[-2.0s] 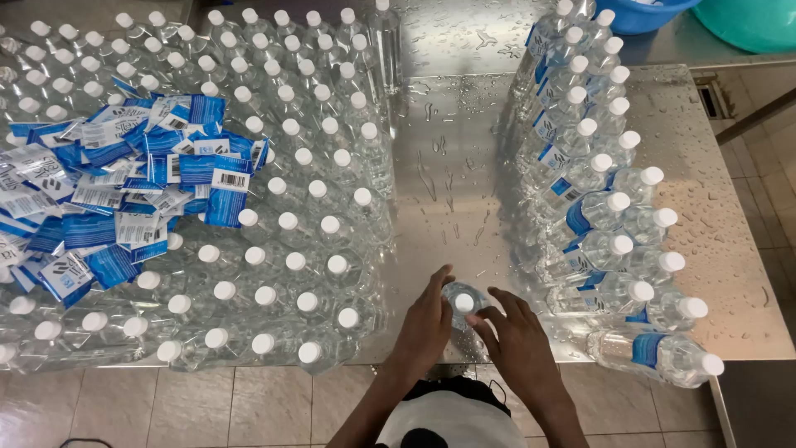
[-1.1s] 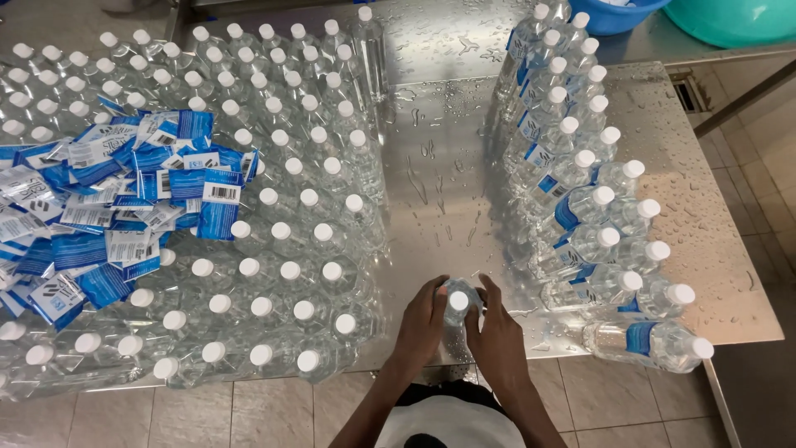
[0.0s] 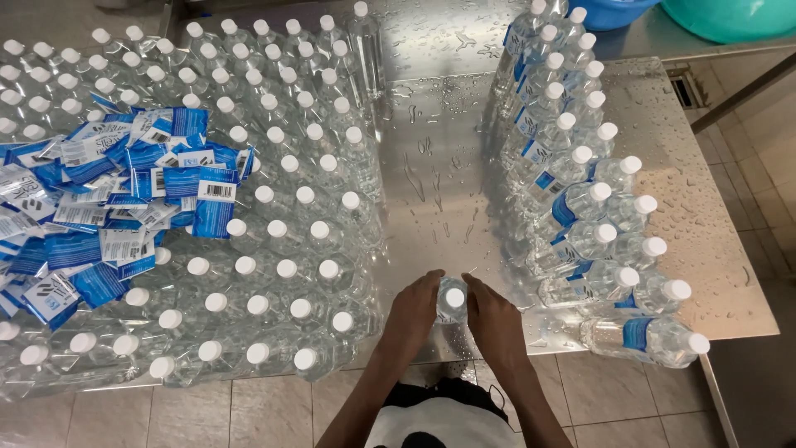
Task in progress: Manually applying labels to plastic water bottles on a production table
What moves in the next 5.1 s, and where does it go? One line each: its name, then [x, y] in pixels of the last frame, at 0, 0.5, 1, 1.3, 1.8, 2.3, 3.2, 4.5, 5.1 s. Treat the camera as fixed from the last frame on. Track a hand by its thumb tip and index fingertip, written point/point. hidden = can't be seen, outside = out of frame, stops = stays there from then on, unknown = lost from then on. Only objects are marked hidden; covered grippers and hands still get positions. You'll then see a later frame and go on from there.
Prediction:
left hand: [436, 287]/[442, 274] [447, 311]/[440, 271] [436, 309]/[439, 278] [433, 293]/[438, 277] [436, 282]/[447, 274] [433, 300]/[435, 272] [430, 294]/[438, 275] [426, 307]/[432, 278] [425, 300]/[431, 281]
right hand: [472, 294]/[464, 279] [458, 316]/[467, 281] [464, 312]/[474, 281] [465, 313]/[469, 282] [475, 304]/[474, 281] stops

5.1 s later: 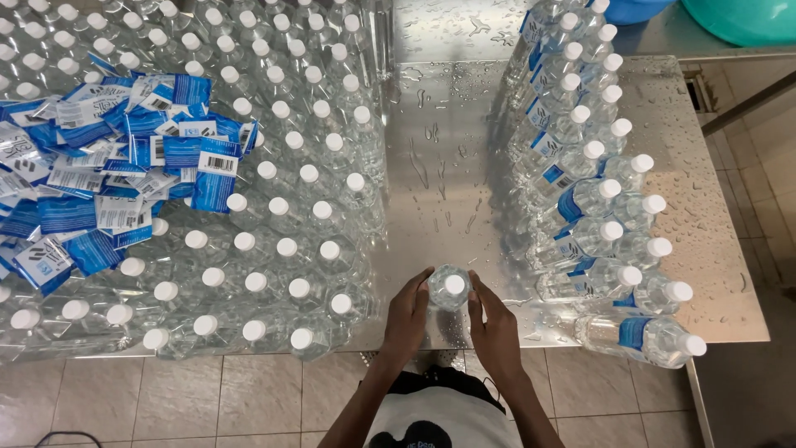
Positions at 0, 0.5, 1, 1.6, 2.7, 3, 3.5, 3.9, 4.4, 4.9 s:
clear water bottle with white cap: [450, 290] [451, 290] [453, 291] [449, 291] [482, 303] [520, 322] [606, 319] stops
clear water bottle with white cap: [364, 207] [364, 207] [364, 207] [364, 207] [364, 207] [364, 207] [364, 207] [364, 207] [364, 207] [381, 225]
left hand: [424, 286]/[431, 268] [422, 291]/[426, 282] [413, 283]/[420, 282] [466, 307]/[431, 266] [454, 301]/[452, 294] [487, 319]/[486, 312] [569, 351]/[565, 323] [570, 374]/[572, 339] [321, 368]/[349, 340] [177, 231]/[189, 204]
right hand: [471, 297]/[471, 272] [476, 301]/[474, 284] [432, 320]/[461, 264] [429, 308]/[453, 274] [464, 323]/[483, 286] [493, 336]/[517, 299] [580, 366]/[588, 357] [582, 355]/[590, 345] [373, 245]/[396, 198] [359, 257]/[371, 225]

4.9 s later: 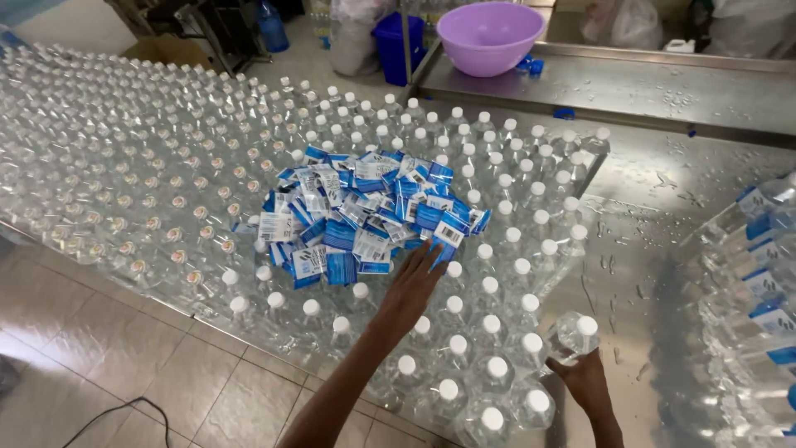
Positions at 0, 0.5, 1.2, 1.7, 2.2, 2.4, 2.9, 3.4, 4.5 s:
clear water bottle with white cap: [571, 339] [614, 428] [637, 426] [637, 426] [637, 426] [637, 426] [637, 426] [637, 426] [644, 426]
blue and white label sleeve: [445, 239] [455, 224] [660, 391] outside outside outside outside outside [676, 417]
left hand: [422, 280]/[447, 263] [433, 260]/[462, 238] [641, 386]/[647, 387] [653, 408]/[630, 446] [655, 385]/[654, 431] [664, 388]/[658, 434] outside/[716, 426] [693, 442]/[690, 432] [702, 437]/[663, 426]
right hand: [545, 361]/[562, 335] [586, 440]/[597, 418] [722, 397]/[725, 350] [693, 410]/outside outside/[691, 440] outside/[671, 445] outside outside outside

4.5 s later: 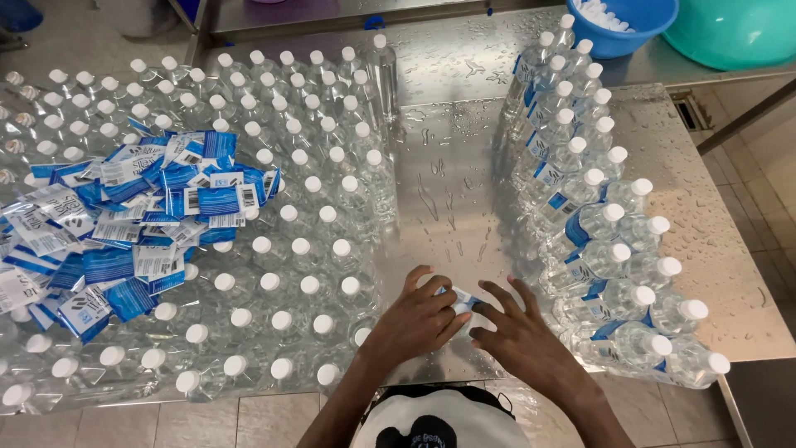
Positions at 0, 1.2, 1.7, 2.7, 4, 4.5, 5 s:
blue and white label sleeve: [463, 302] [459, 307] [453, 308] [456, 320] hidden hidden hidden
left hand: [470, 316]/[450, 317] [437, 300]/[455, 279] [444, 325]/[448, 285] [443, 300]/[445, 285] [437, 304]/[438, 281] [433, 312]/[439, 285] [430, 309]/[441, 287]
right hand: [479, 346]/[476, 342] [479, 310]/[472, 286] [477, 324]/[471, 297] [477, 303]/[466, 291] [481, 309]/[476, 288] [482, 312]/[472, 294] [484, 310]/[474, 295]

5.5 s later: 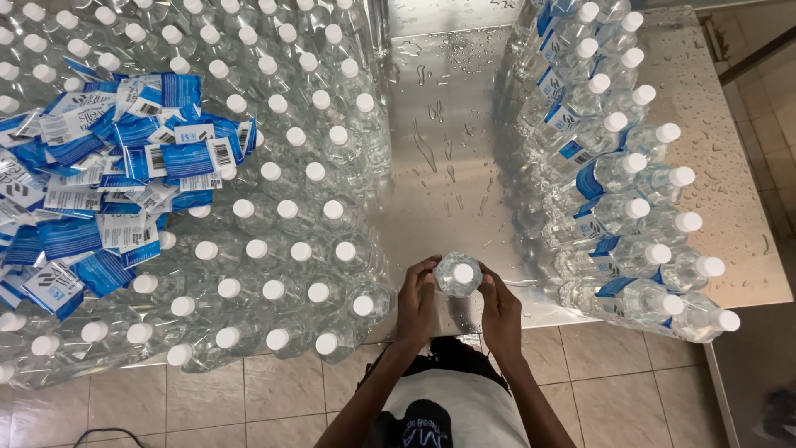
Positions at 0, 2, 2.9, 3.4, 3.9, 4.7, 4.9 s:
clear water bottle with white cap: [459, 276] outside outside stops
clear water bottle with white cap: [377, 21] [377, 21] [371, 22] [416, 169] [423, 204] [440, 287] [440, 287]
blue and white label sleeve: [189, 158] [189, 158] [189, 158] [185, 167] [196, 157] [431, 281] [420, 296]
right hand: [489, 278]/[476, 262] outside outside [420, 142]/[434, 137] unknown

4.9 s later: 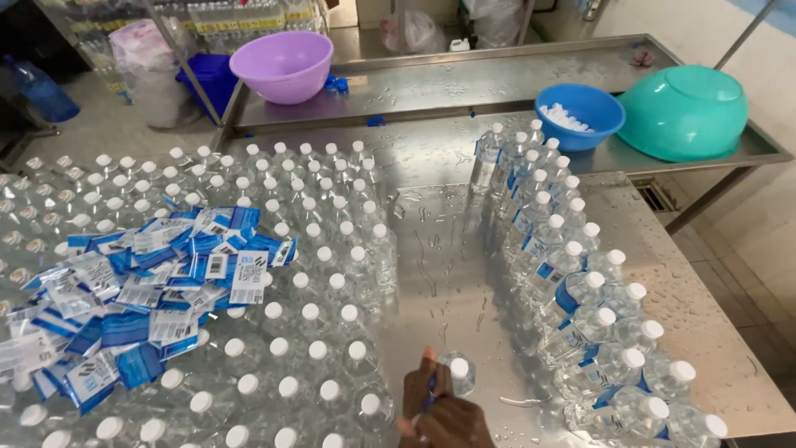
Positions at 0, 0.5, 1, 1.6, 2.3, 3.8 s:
blue and white label sleeve: [433, 388] [458, 390] [465, 388] [436, 386] [462, 381] [463, 400]
left hand: [431, 353]/[434, 392] [442, 336]/[435, 369] [467, 375]/[463, 369] [437, 372]/[424, 372] [447, 373]/[452, 365] [455, 365]/[451, 357]
right hand: [405, 413]/[438, 431] [468, 387]/[471, 373] [473, 389]/[474, 398] [448, 392]/[456, 382] [477, 368]/[470, 377] [454, 375]/[457, 390]

